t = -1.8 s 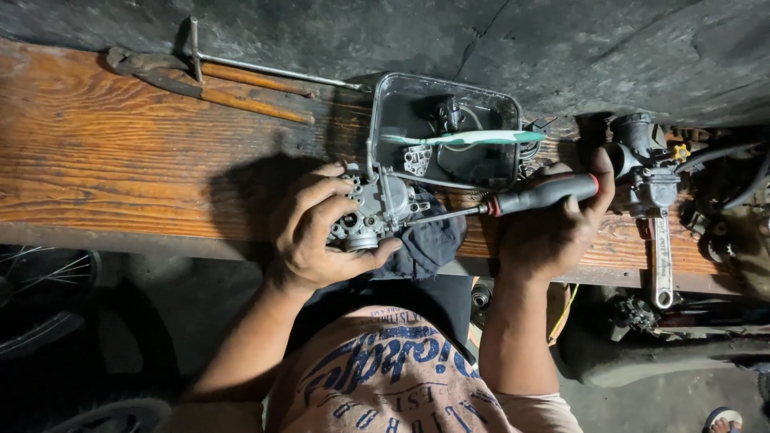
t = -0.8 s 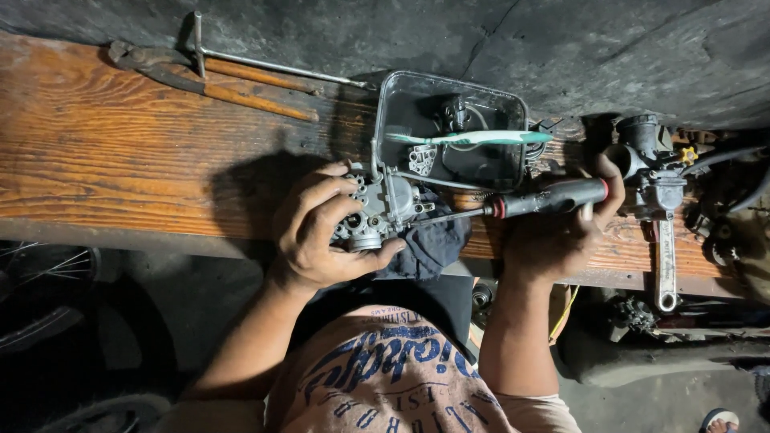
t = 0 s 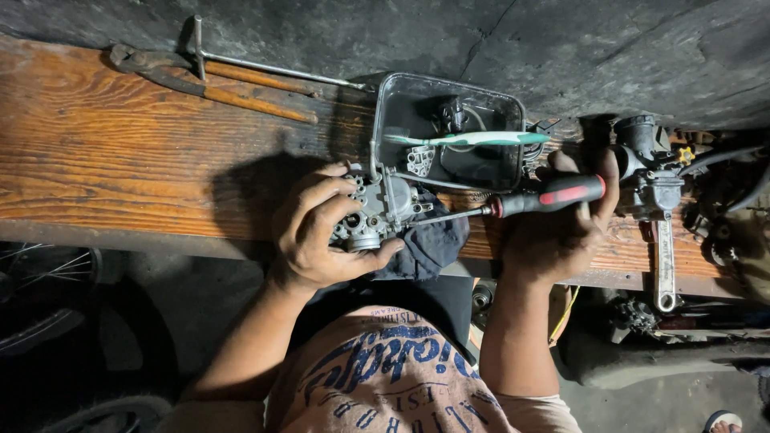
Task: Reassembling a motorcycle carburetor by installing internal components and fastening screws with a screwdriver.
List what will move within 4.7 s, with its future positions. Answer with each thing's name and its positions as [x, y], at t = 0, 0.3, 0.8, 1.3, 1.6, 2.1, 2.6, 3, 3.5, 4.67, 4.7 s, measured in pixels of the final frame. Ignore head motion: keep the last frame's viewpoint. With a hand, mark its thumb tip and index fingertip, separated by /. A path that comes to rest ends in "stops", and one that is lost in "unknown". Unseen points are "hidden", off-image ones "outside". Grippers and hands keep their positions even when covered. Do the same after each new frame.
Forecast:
right hand: [587, 208]/[609, 158] [584, 186]/[607, 161] [585, 192]/[605, 159] [580, 203]/[605, 159] [587, 187]/[605, 169] [577, 192]/[601, 169] [575, 187]/[608, 157] [579, 199]/[603, 162] [579, 201]/[600, 158] [572, 201]/[602, 164] [570, 201]/[602, 165]

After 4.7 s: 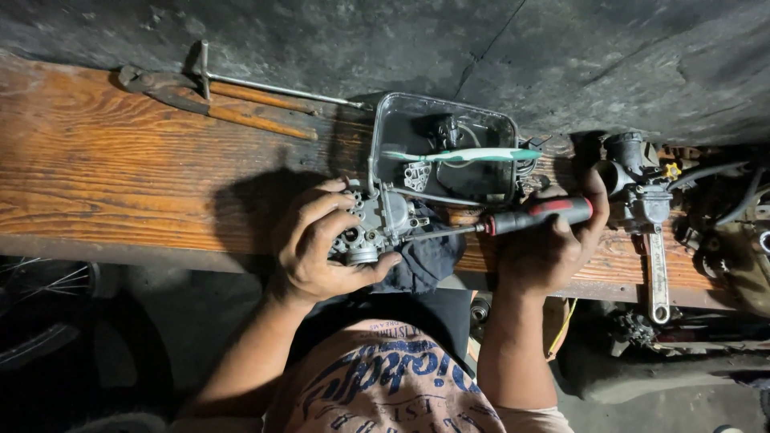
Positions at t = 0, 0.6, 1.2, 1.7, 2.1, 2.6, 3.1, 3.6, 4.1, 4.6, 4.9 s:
right hand: [562, 216]/[591, 180] [552, 215]/[586, 179] [554, 212]/[585, 188] [553, 210]/[587, 181] [569, 205]/[582, 196] [571, 205]/[590, 190] [568, 209]/[580, 197] [573, 213]/[583, 199] [574, 208]/[580, 196] [558, 212]/[577, 186] [579, 208]/[580, 194]

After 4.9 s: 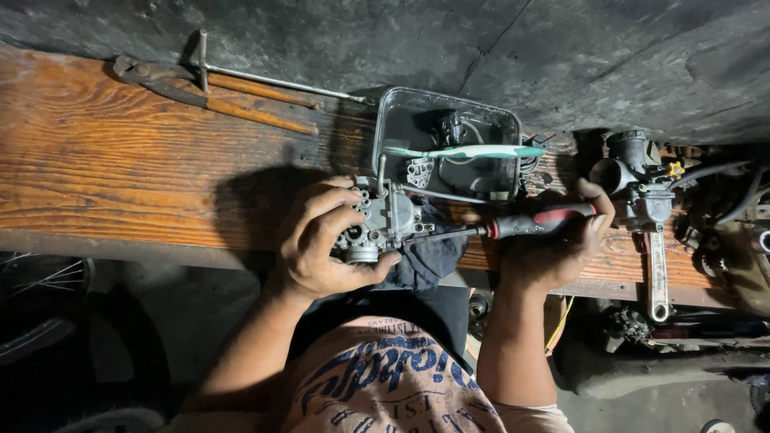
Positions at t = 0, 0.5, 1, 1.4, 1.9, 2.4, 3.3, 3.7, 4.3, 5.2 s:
right hand: [585, 206]/[585, 191] [580, 209]/[579, 204] [582, 219]/[587, 196] [599, 222]/[589, 190] [587, 212]/[582, 204] [577, 215]/[583, 203] [589, 217]/[588, 200] [571, 208]/[582, 198] [581, 209]/[580, 196] [577, 205]/[591, 173]

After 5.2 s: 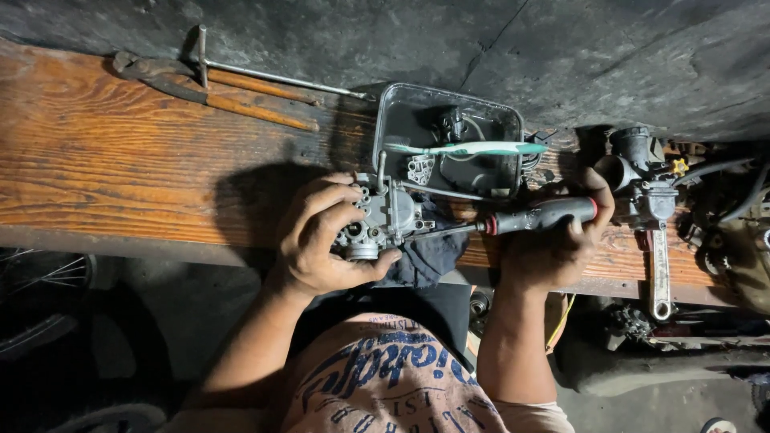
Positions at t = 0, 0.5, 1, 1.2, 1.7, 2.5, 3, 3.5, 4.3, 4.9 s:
red and gray screwdriver: [511, 221] [510, 221] [511, 226] [509, 222] [510, 223] [509, 222] [509, 223] [511, 224] [511, 223] [525, 229]
right hand: [579, 204]/[594, 171] [577, 207]/[590, 178] [567, 203]/[577, 195] [571, 214]/[586, 189] [570, 209]/[584, 192] [576, 212]/[598, 193] [572, 211]/[592, 199] [573, 211]/[591, 196] [571, 219]/[597, 198] [542, 222]/[626, 197]

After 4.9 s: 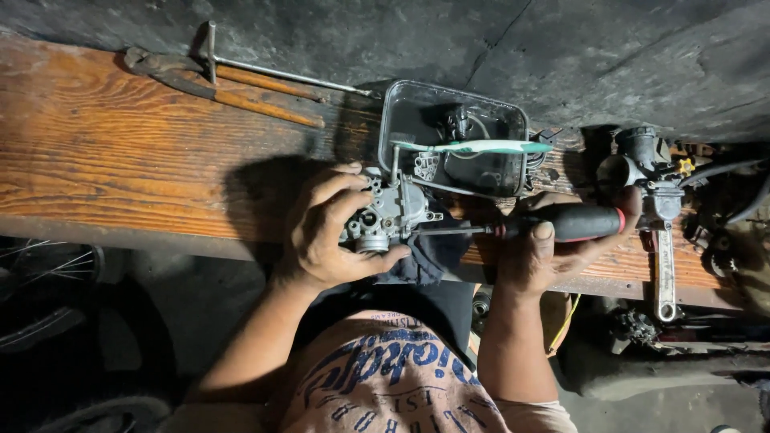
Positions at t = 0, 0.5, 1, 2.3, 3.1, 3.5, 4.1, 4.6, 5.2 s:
silver carburetor body: [383, 210] [382, 216] [378, 214] [330, 220] [290, 196] [296, 189] stops
red and gray screwdriver: [529, 226] [534, 234] [538, 234] [499, 223] [484, 222] [523, 232] [518, 227] [485, 222] [469, 221]
dark blue rag: [433, 250] [433, 250] [433, 250] [433, 250] [433, 250] [433, 250] [433, 250] [412, 238] [433, 255]
left hand: [410, 249]/[366, 196] [411, 255]/[361, 184] [386, 258]/[331, 175] [363, 253]/[285, 227] [326, 232]/[253, 222] [341, 217]/[266, 217] [422, 297]/[422, 284] [386, 250]/[396, 239] [395, 296]/[406, 297]
right hand: [546, 218]/[631, 195] [517, 239]/[605, 192] [517, 240]/[565, 196] [526, 230]/[595, 203] [499, 243]/[556, 231] [552, 251]/[604, 243] [537, 245]/[590, 240] [500, 234]/[539, 219] [495, 254]/[512, 236]

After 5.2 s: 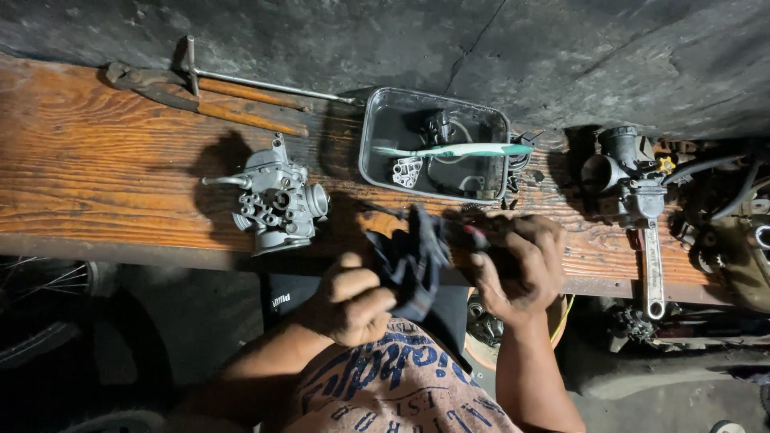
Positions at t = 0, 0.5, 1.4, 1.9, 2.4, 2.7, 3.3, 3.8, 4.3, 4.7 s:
dark blue rag: [410, 261] [457, 291] [453, 264] [439, 265] [439, 264] [444, 263] [466, 258] [438, 262] [421, 264] [427, 256]
black diaphragm slide with needle: [519, 148] [519, 148] [519, 148] [519, 148] [534, 149] [553, 153] [595, 170] [458, 210] [428, 210] [419, 211]
left hand: [378, 302]/[389, 303] [452, 307]/[466, 300] [417, 262]/[435, 263] [390, 264]/[416, 250] [410, 264]/[413, 240] [421, 257]/[424, 235] [442, 232]/[458, 225] [428, 238]/[427, 211] [428, 229]/[419, 184] [417, 226]/[402, 207]
right hand: [476, 258]/[493, 239] [465, 298]/[464, 274] [479, 274]/[483, 258] [531, 159]/[546, 120] [534, 159]/[545, 135] [554, 157]/[579, 141] [580, 178]/[618, 174] [470, 239]/[497, 218] [437, 240]/[462, 220] [424, 245]/[435, 230]

